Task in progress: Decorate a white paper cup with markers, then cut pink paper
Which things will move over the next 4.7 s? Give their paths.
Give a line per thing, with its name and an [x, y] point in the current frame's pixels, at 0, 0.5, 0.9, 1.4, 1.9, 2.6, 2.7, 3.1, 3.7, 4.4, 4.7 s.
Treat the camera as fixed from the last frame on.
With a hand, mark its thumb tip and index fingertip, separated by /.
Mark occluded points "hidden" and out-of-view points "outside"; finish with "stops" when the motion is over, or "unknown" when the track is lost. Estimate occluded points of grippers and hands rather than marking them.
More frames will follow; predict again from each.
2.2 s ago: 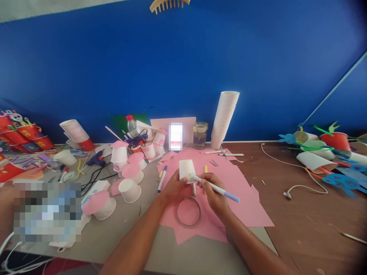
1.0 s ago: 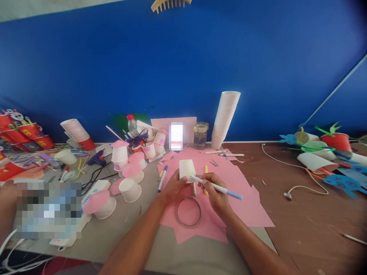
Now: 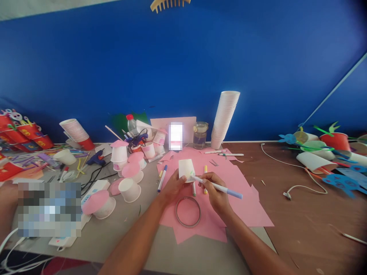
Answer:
white marker with light blue cap: [218, 187] [219, 185] [219, 185] [220, 184] [221, 184] [220, 185] [220, 185] [221, 182] [208, 184] [205, 186] [208, 183]
left hand: [186, 176]/[190, 172] [186, 175]/[190, 171] [186, 175]/[191, 171] [186, 175]/[191, 171] [185, 174]/[190, 169] [185, 174]/[191, 170] [185, 174]/[191, 170] [185, 174]/[190, 168] [180, 171]/[186, 168] stops
right hand: [203, 179]/[201, 181] [205, 178]/[203, 181] [205, 177]/[203, 180] [207, 176]/[204, 179] [208, 175]/[205, 176] [206, 176]/[203, 178] [207, 176]/[203, 178] [211, 172]/[209, 167] [199, 178]/[200, 167] [196, 181]/[197, 170] [199, 180]/[200, 168]

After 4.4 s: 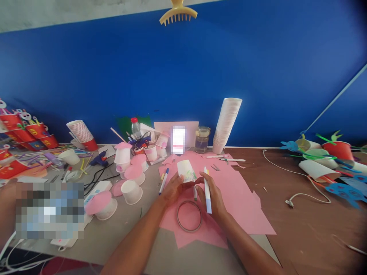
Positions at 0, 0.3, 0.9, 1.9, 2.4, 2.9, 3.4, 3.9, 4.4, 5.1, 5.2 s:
white paper cup with colored drawings: [186, 171] [187, 172] [186, 171] [197, 177] [195, 174] [196, 176] [199, 176] [199, 176] [198, 176] [184, 169] [184, 169]
white marker with light blue cap: [207, 190] [210, 188] [212, 188] [215, 187] [216, 185] [216, 184] [219, 182] [221, 183] [219, 183] [216, 186] [215, 187]
left hand: [184, 174]/[191, 172] [184, 175]/[190, 172] [188, 178]/[184, 168] [182, 174]/[186, 172] [190, 181]/[188, 177] [188, 177]/[193, 177] [196, 185]/[199, 183] [196, 186]/[201, 181] [195, 184]/[196, 180] [180, 173]/[179, 170] [179, 173]/[179, 171]
right hand: [198, 185]/[199, 174] [201, 184]/[203, 172] [203, 182]/[204, 172] [204, 187]/[208, 170] [206, 182]/[209, 169] [207, 180]/[209, 169] [209, 180]/[212, 167] [208, 180]/[211, 167] [207, 181]/[211, 168] [204, 183]/[206, 171] [203, 183]/[205, 171]

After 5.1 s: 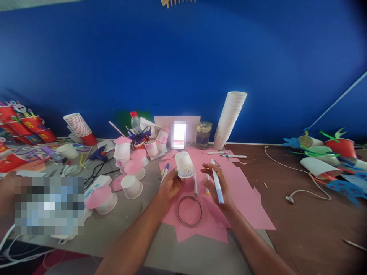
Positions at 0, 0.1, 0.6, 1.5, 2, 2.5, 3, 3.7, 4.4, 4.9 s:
white paper cup with colored drawings: [185, 164] [185, 164] [187, 166] [193, 168] [196, 167] [198, 166] [194, 168] [189, 167] stops
white marker with light blue cap: [217, 182] [216, 182] [211, 183] [209, 183] [212, 182] [214, 182] [211, 184] [223, 191] [217, 192] [217, 192]
left hand: [180, 168]/[180, 166] [180, 168]/[180, 166] [183, 169]/[184, 168] [187, 172]/[189, 170] [188, 170]/[189, 173] [190, 173]/[189, 171] [196, 179]/[192, 167] [192, 175]/[187, 163] stops
right hand: [205, 178]/[208, 166] [204, 178]/[207, 166] [200, 179]/[202, 168] [198, 181]/[201, 167] [201, 177]/[205, 166] [203, 176]/[205, 167] [199, 179]/[202, 168] [211, 181]/[205, 174] [204, 181]/[201, 177] [204, 181]/[201, 177]

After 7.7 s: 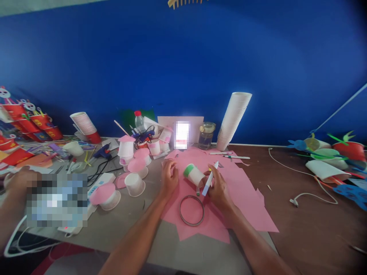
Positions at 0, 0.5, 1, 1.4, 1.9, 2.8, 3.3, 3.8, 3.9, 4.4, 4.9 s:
white paper cup with colored drawings: [194, 175] [198, 182] [198, 184] [197, 185] [197, 187] [197, 190] [199, 192] [196, 191] [195, 188] [192, 185] [192, 185]
white marker with light blue cap: [210, 179] [215, 173] [217, 173] [215, 174] [228, 170] [215, 175] [212, 175] [210, 174] [220, 168] [201, 172] [202, 166]
white marker with dark blue cap: [167, 175] [167, 175] [167, 175] [167, 175] [167, 175] [167, 175] [167, 175] [167, 175] [167, 175] [170, 168] [170, 168]
left hand: [176, 167]/[179, 164] [199, 185]/[198, 178] [201, 184]/[202, 183] [201, 184]/[198, 187] [190, 178]/[196, 173] [193, 180]/[200, 175] [199, 187]/[206, 174] [197, 186]/[199, 168] [187, 176]/[188, 162] [169, 175]/[168, 171] [167, 175]/[167, 171]
right hand: [207, 180]/[206, 166] [211, 178]/[213, 162] [207, 180]/[200, 171] [207, 183]/[203, 179] [234, 169]/[225, 169] [222, 171]/[211, 175] [219, 169]/[211, 181] [225, 168]/[215, 175] [229, 166]/[220, 169] [209, 182]/[204, 168] [197, 188]/[197, 172]

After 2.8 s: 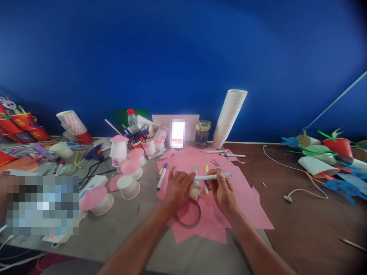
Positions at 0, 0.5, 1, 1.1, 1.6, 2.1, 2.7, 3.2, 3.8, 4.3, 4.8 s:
white paper cup with colored drawings: [194, 191] [195, 193] [193, 193] [191, 189] [189, 185] [188, 186] [193, 175] [197, 175] [197, 181] [191, 193] [193, 206]
white marker with light blue cap: [212, 177] [209, 178] [207, 176] [217, 169] [198, 172] [198, 167] stops
white marker with dark blue cap: [162, 176] [162, 176] [162, 176] [162, 176] [166, 168] [165, 168] [170, 168] [177, 166] [178, 168] [194, 170] [206, 180]
left hand: [190, 181]/[196, 175] [195, 188]/[203, 174] [193, 187]/[196, 169] [183, 176]/[184, 162] [165, 176]/[164, 172] [163, 175]/[163, 172] [164, 173]/[166, 168] [176, 171]/[176, 165] [178, 169]/[178, 164] [185, 173]/[195, 170] [191, 200]/[205, 182]
right hand: [219, 171]/[208, 175] [216, 169]/[208, 182] [222, 167]/[212, 175] [226, 166]/[216, 168] [206, 181]/[200, 167] [194, 189]/[194, 172] [198, 185]/[201, 164] [205, 178]/[206, 165] [206, 177]/[200, 167] [197, 183]/[194, 175] [215, 168]/[206, 169]

